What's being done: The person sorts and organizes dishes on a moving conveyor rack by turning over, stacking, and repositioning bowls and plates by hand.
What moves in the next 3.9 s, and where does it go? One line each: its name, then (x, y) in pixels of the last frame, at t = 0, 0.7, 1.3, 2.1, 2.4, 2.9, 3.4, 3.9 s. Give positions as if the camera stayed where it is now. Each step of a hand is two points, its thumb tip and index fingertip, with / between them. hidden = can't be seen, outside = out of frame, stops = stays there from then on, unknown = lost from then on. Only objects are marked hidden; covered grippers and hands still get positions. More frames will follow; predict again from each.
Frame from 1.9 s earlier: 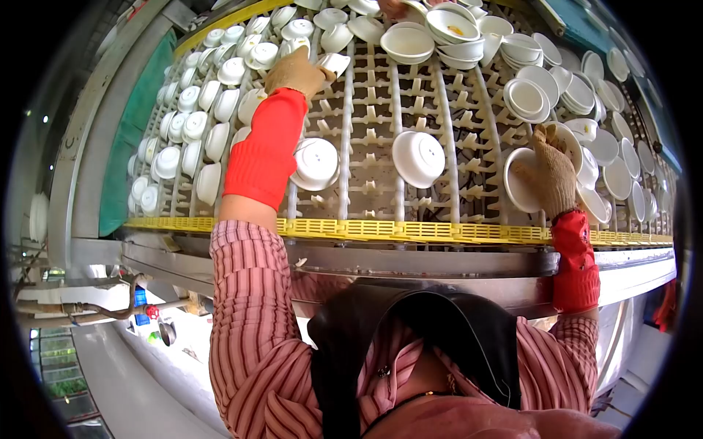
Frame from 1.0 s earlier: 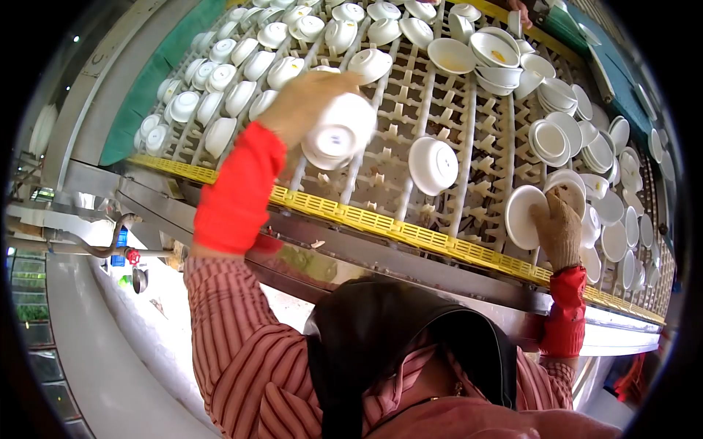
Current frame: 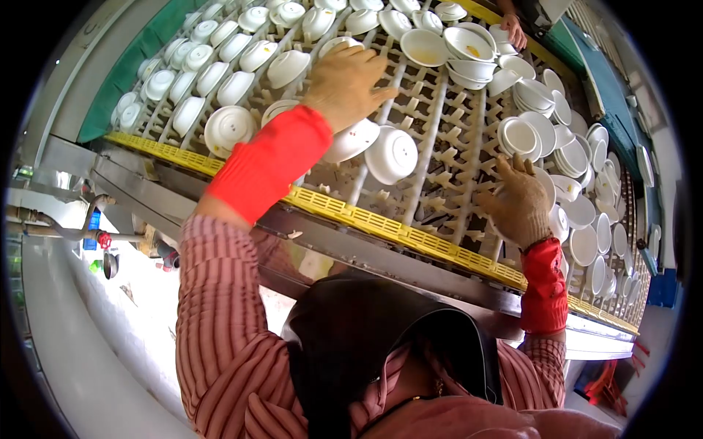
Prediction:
white bowl with yellow stain: (424, 47) (364, 77) (376, 88) (376, 88) (376, 88) (376, 88) hidden hidden
white bowl: hidden (477, 65) (477, 65) (487, 76) (445, 107) (412, 106) (412, 106) hidden
white bowl with brown residue: hidden hidden hidden hidden (486, 82) (483, 78) (442, 70) (447, 56)
left hand: (390, 88)/(380, 69) (363, 51)/(378, 41) (363, 77)/(341, 68) (498, 89)/(481, 87) (460, 66)/(447, 76) (488, 100)/(473, 87) (429, 36)/(424, 35) (466, 60)/(445, 56)
right hand: (489, 194)/(506, 155) (518, 215)/(526, 193) (493, 158)/(504, 127) (519, 198)/(530, 191) (520, 198)/(529, 194) (519, 201)/(530, 192) (519, 202)/(529, 197) (525, 204)/(532, 201)

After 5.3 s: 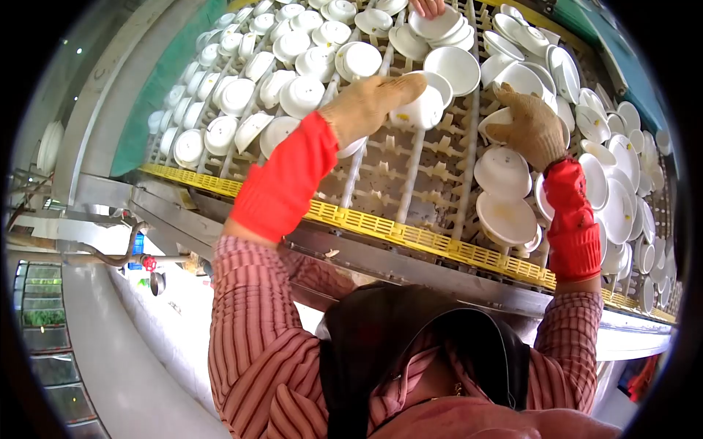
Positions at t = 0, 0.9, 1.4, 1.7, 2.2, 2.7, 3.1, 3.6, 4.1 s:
small deep white bowl: (417, 108) (346, 130) (346, 130) hidden hidden hidden hidden hidden hidden
white bowl: (433, 89) (433, 89) (429, 88) (378, 58) (376, 61) hidden hidden hidden hidden
white bowl: (451, 70) (451, 70) (451, 70) (451, 70) (457, 65) (399, 64) (418, 67) (418, 67) hidden
small white bowl: hidden (557, 150) (548, 139) (534, 143) (459, 130) (459, 130) (459, 130) hidden hidden
wide white bowl: hidden (568, 213) (568, 213) (568, 213) (566, 213) (564, 214) (571, 226) (577, 238) (577, 238)
white bowl: hidden (522, 86) (522, 86) (522, 86) (522, 86) (522, 86) (522, 86) (529, 87) (548, 160)
left hand: (422, 83)/(419, 105) (260, 116)/(242, 130) (445, 115)/(427, 105) (398, 67)/(382, 72) (469, 97)/(453, 86) (389, 50)/(364, 55) (455, 89)/(435, 81) (529, 112)/(517, 93) (550, 134)/(536, 131)
right hand: (495, 129)/(505, 101) (480, 116)/(480, 96) (530, 151)/(538, 150) (538, 148)/(552, 115) (542, 221)/(557, 168) (577, 220)/(575, 226) (541, 111)/(536, 93) (590, 202)/(597, 179) (609, 191)/(599, 196)

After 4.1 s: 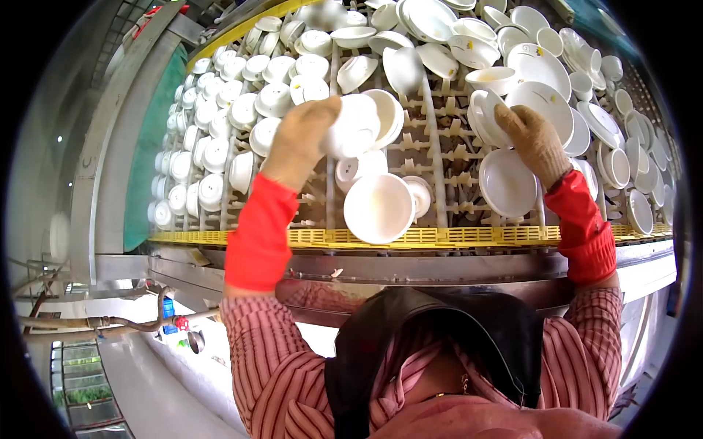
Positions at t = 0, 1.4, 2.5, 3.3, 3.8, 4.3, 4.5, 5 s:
white bowl: (351, 125) (300, 116) hidden hidden hidden hidden hidden hidden
white bowl with yellow stain: (380, 116) (380, 116) (353, 113) (365, 121) (365, 121) (365, 121) (365, 121) hidden
deep white bowl: (491, 119) (501, 109) (509, 66) (460, 117) stops
left hand: (330, 105)/(341, 105) (267, 122)/(260, 96) (328, 88)/(328, 85) (367, 71)/(343, 71) (377, 63)/(356, 51) (480, 68)/(473, 68) (484, 73)/(463, 82) (527, 216)/(512, 191)
right hand: (498, 109)/(502, 121) (467, 128)/(465, 94) (531, 61)/(521, 35) (536, 113)/(541, 109) (584, 130)/(588, 127) (574, 151)/(578, 138) stops

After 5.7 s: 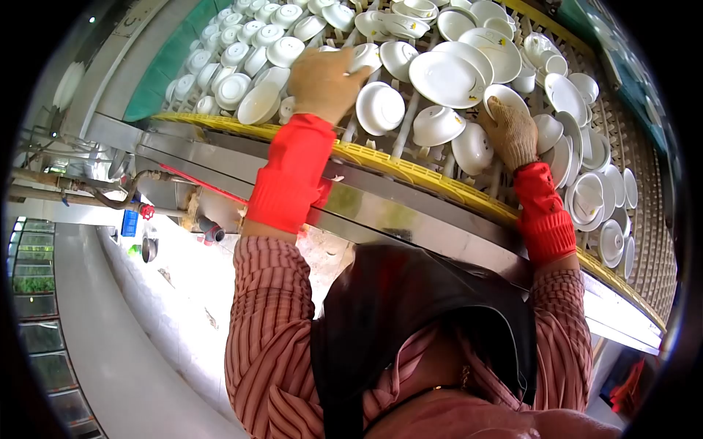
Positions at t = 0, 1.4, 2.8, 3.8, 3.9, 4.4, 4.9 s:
wide white bowl: (380, 108) (376, 107) (427, 81) (420, 74) (429, 75) (433, 74) (447, 81)
white plate with food specks: (447, 79) (468, 54) (455, 24) (451, 33) (451, 33) (451, 33) hidden
white plate: (467, 60) (467, 60) (467, 60) (454, 51) (470, 45) (445, 23) (445, 23)
white plate with yellow marks: (492, 53) (492, 53) (492, 53) (492, 53) (489, 52) (474, 49) (486, 41)
left hand: (371, 70)/(349, 64) (349, 91)/(355, 66) (416, 50)/(404, 53) (392, 61)/(393, 39) (399, 61)/(400, 47) (405, 70)/(399, 38) (449, 53)/(422, 54)
right hand: (482, 113)/(490, 105) (485, 84)/(489, 68) (466, 9)/(465, 6) (473, 75)/(473, 63) (475, 41)/(472, 33) (474, 78)/(473, 51) (499, 49)/(499, 38)

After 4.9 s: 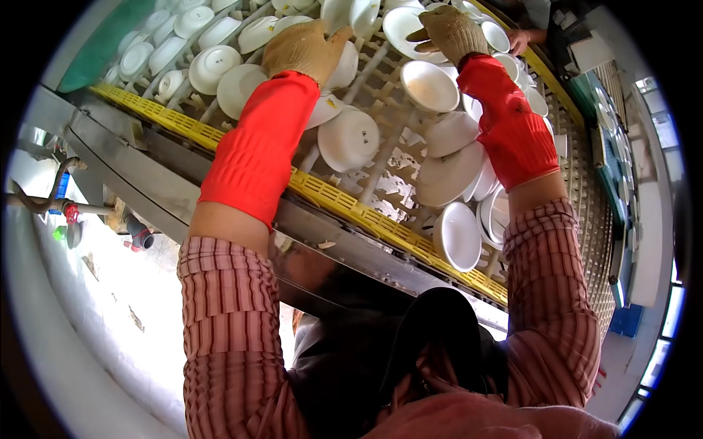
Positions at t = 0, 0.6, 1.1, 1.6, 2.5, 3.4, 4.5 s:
wide white bowl: (338, 64) (344, 52) (371, 66) (379, 72) (393, 85) (393, 85) hidden
white plate with yellow marks: (409, 31) (417, 22) (400, 19) (406, 26) (406, 26) hidden hidden
white oval dish: (448, 176) (448, 176) (448, 176) (448, 176) (468, 206) (549, 189) (463, 116)
left hand: (344, 31)/(318, 35) (338, 21)/(332, 21) (372, 48)/(356, 40) (367, 72)/(363, 68) (503, 187)/(455, 153) (572, 225)/(556, 187) (495, 138)/(457, 114)
right hand: (420, 39)/(423, 28) (409, 40)/(420, 23) (412, 10)/(416, 4) (402, 94)/(401, 77) (440, 161)/(415, 151) (574, 270)/(572, 252) (562, 234)/(562, 222)

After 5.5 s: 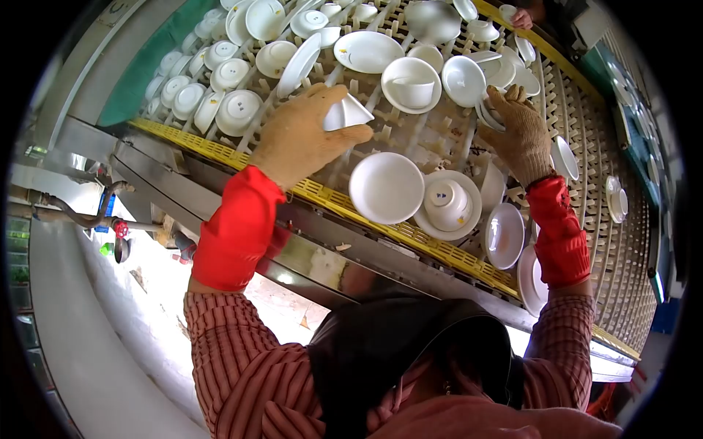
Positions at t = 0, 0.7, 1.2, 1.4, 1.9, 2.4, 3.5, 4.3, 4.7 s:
white oval plate: (369, 52) (369, 52) (369, 52) (369, 52) (369, 52) (383, 48) (380, 28) (380, 23) hidden
white bowl: (411, 85) (411, 85) (411, 85) (411, 85) (411, 85) (411, 85) (420, 87) (411, 75) (399, 59)
left hand: (358, 132)/(346, 90) (290, 119)/(292, 110) (363, 70)/(355, 54) (346, 17)/(344, 15) (345, 8)/(345, 7) (367, 57)/(373, 40) (422, 91)/(418, 79) (414, 98)/(404, 80) (400, 20)/(404, 31)
right hand: (485, 129)/(494, 89) (486, 122)/(511, 79) (493, 143)/(520, 95) (503, 158)/(524, 112) (507, 134)/(516, 144) (498, 149)/(508, 156) (421, 41)/(425, 30) (495, 86)/(505, 83) (503, 137)/(514, 128)

